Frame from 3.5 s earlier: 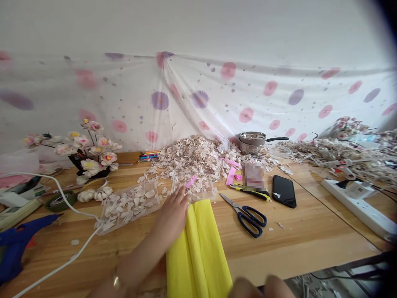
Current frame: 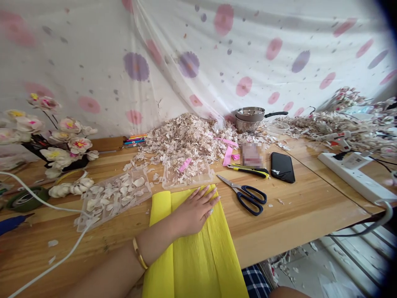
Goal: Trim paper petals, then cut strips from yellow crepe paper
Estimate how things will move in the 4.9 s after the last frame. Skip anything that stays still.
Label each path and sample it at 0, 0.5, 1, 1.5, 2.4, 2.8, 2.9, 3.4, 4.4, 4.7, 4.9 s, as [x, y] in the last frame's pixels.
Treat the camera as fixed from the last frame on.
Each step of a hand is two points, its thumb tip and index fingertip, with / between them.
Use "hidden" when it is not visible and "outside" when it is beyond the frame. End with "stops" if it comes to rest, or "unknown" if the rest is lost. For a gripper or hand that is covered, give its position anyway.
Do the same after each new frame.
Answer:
yellow crepe paper: [192, 247] [193, 246] [193, 236] [192, 252] [193, 260] stops
left hand: [212, 211]/[219, 198] [212, 212]/[220, 198] [213, 212]/[212, 193] [200, 207]/[208, 192] [212, 216]/[208, 192] [212, 215]/[208, 192] [212, 215]/[209, 192] [209, 215]/[217, 200] [213, 214]/[215, 195] stops

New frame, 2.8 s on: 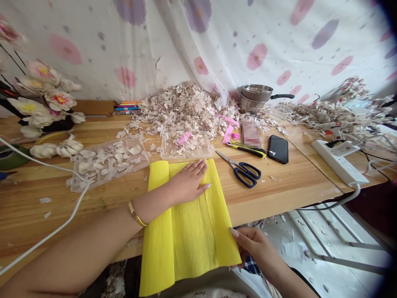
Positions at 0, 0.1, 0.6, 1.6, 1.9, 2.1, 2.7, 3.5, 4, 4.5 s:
left hand: [210, 185]/[207, 165] [209, 185]/[207, 165] [207, 185]/[214, 173] [210, 185]/[213, 169] [210, 185]/[213, 169] [211, 185]/[214, 169] [216, 189]/[216, 169] [209, 180]/[209, 164] stops
right hand: [230, 229]/[228, 255] [228, 230]/[228, 255] [227, 240]/[228, 251] [226, 249]/[227, 260] [225, 245]/[222, 256] [226, 241]/[223, 257] [237, 206]/[232, 213] [199, 201]/[210, 177] [208, 189]/[211, 171] [200, 182]/[207, 162]

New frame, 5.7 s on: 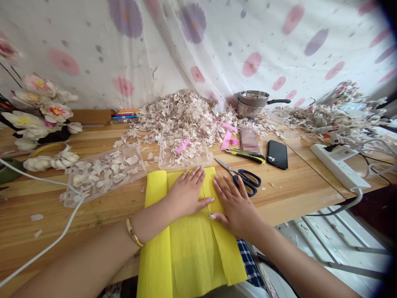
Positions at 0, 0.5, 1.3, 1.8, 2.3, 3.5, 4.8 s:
yellow crepe paper: [189, 232] [188, 233] [188, 234] [189, 233] [190, 232] [191, 228] [188, 221]
left hand: [213, 198]/[206, 174] [212, 198]/[206, 174] [212, 200]/[204, 172] [214, 202]/[220, 185] [222, 214]/[222, 187] [222, 215]/[220, 189] [217, 204]/[216, 179]
right hand: [208, 217]/[213, 183] [240, 277]/[232, 226] [237, 250]/[235, 267] [235, 253]/[232, 265] [234, 207]/[226, 189] [219, 185]/[215, 171] [258, 161]/[261, 152]

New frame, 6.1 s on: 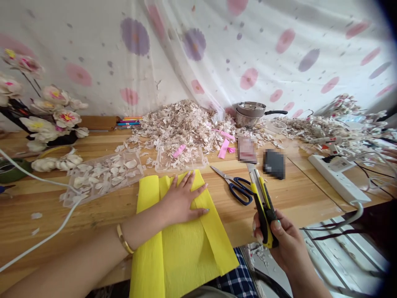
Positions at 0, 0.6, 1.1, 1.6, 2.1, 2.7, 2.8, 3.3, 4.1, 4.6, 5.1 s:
yellow crepe paper: [181, 233] [175, 243] [175, 235] [175, 234] [175, 236] [175, 232] [175, 231] [175, 225] [174, 215] stops
yellow and black utility knife: [263, 207] [263, 199] [255, 205] [229, 195] [206, 178] [203, 166] [203, 166] [222, 136] [219, 131] [186, 146] [181, 143]
clear plastic tray with petals and a pink strip: [182, 156] [182, 156] [182, 156] [182, 156] [182, 156] [179, 156] [178, 156] [198, 121] [198, 128] stops
left hand: [209, 212]/[207, 185] [199, 214]/[191, 186] [198, 207]/[186, 178] [199, 208]/[189, 178] [197, 209]/[185, 180] [199, 209]/[188, 180] unknown
right hand: [271, 222]/[261, 220] [262, 209]/[252, 201] [245, 213]/[240, 211] [222, 202]/[217, 204] [197, 179]/[199, 184] [207, 167]/[201, 168] [208, 167]/[202, 168] [217, 139]/[218, 139] [209, 136]/[219, 140] [177, 140]/[190, 150] [171, 141]/[184, 149]

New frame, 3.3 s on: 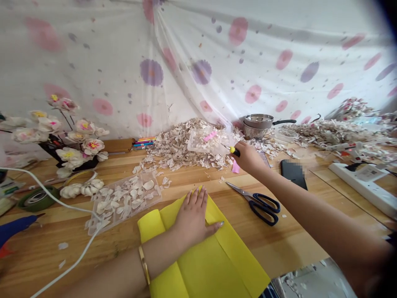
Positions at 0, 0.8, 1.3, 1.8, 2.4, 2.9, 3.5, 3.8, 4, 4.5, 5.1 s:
yellow crepe paper: [198, 252] [196, 240] [198, 242] [197, 239] [198, 242] [197, 246] [196, 248] stops
yellow and black utility knife: [236, 152] [234, 148] [205, 166] [200, 164] [210, 164] [213, 176] [226, 187] [232, 195] [238, 199] [261, 209] [251, 209]
left hand: [222, 224]/[206, 193] [217, 210]/[204, 186] [221, 218]/[210, 189] [222, 218]/[210, 188] [207, 198]/[201, 184] [212, 206]/[202, 185] [216, 213]/[203, 186] unknown
right hand: [231, 155]/[233, 156] [224, 154]/[234, 157] [195, 161]/[207, 170] [190, 162]/[201, 168] [204, 155]/[209, 165] [205, 170]/[210, 179] [220, 177]/[225, 188] [224, 186]/[231, 194] [228, 192]/[234, 198] [250, 204]/[257, 213] [237, 217]/[244, 223]

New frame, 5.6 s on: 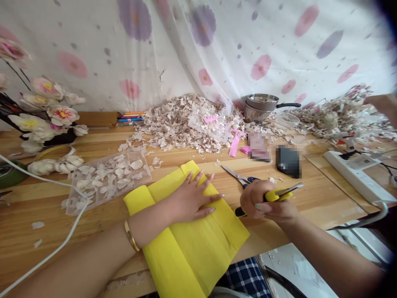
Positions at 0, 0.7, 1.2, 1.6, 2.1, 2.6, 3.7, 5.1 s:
yellow crepe paper: [184, 225] [186, 225] [184, 235] [184, 235] [185, 230] [186, 232] [185, 234] [185, 227]
yellow and black utility knife: [270, 198] [279, 223] [261, 201] [232, 184] [272, 212] [268, 219] [269, 215] [265, 249]
left hand: [215, 211]/[223, 196] [214, 210]/[222, 195] [229, 218]/[233, 193] [239, 227]/[234, 221] [218, 233]/[227, 216] [219, 214]/[221, 212] [216, 218]/[223, 212] [235, 249]/[245, 221]
right hand: [256, 209]/[264, 217] [266, 240]/[277, 244] [270, 186]/[262, 191] [233, 206]/[225, 183] [278, 223]/[269, 222] [270, 236]/[268, 218] [268, 233]/[267, 219] [294, 278]/[275, 248]

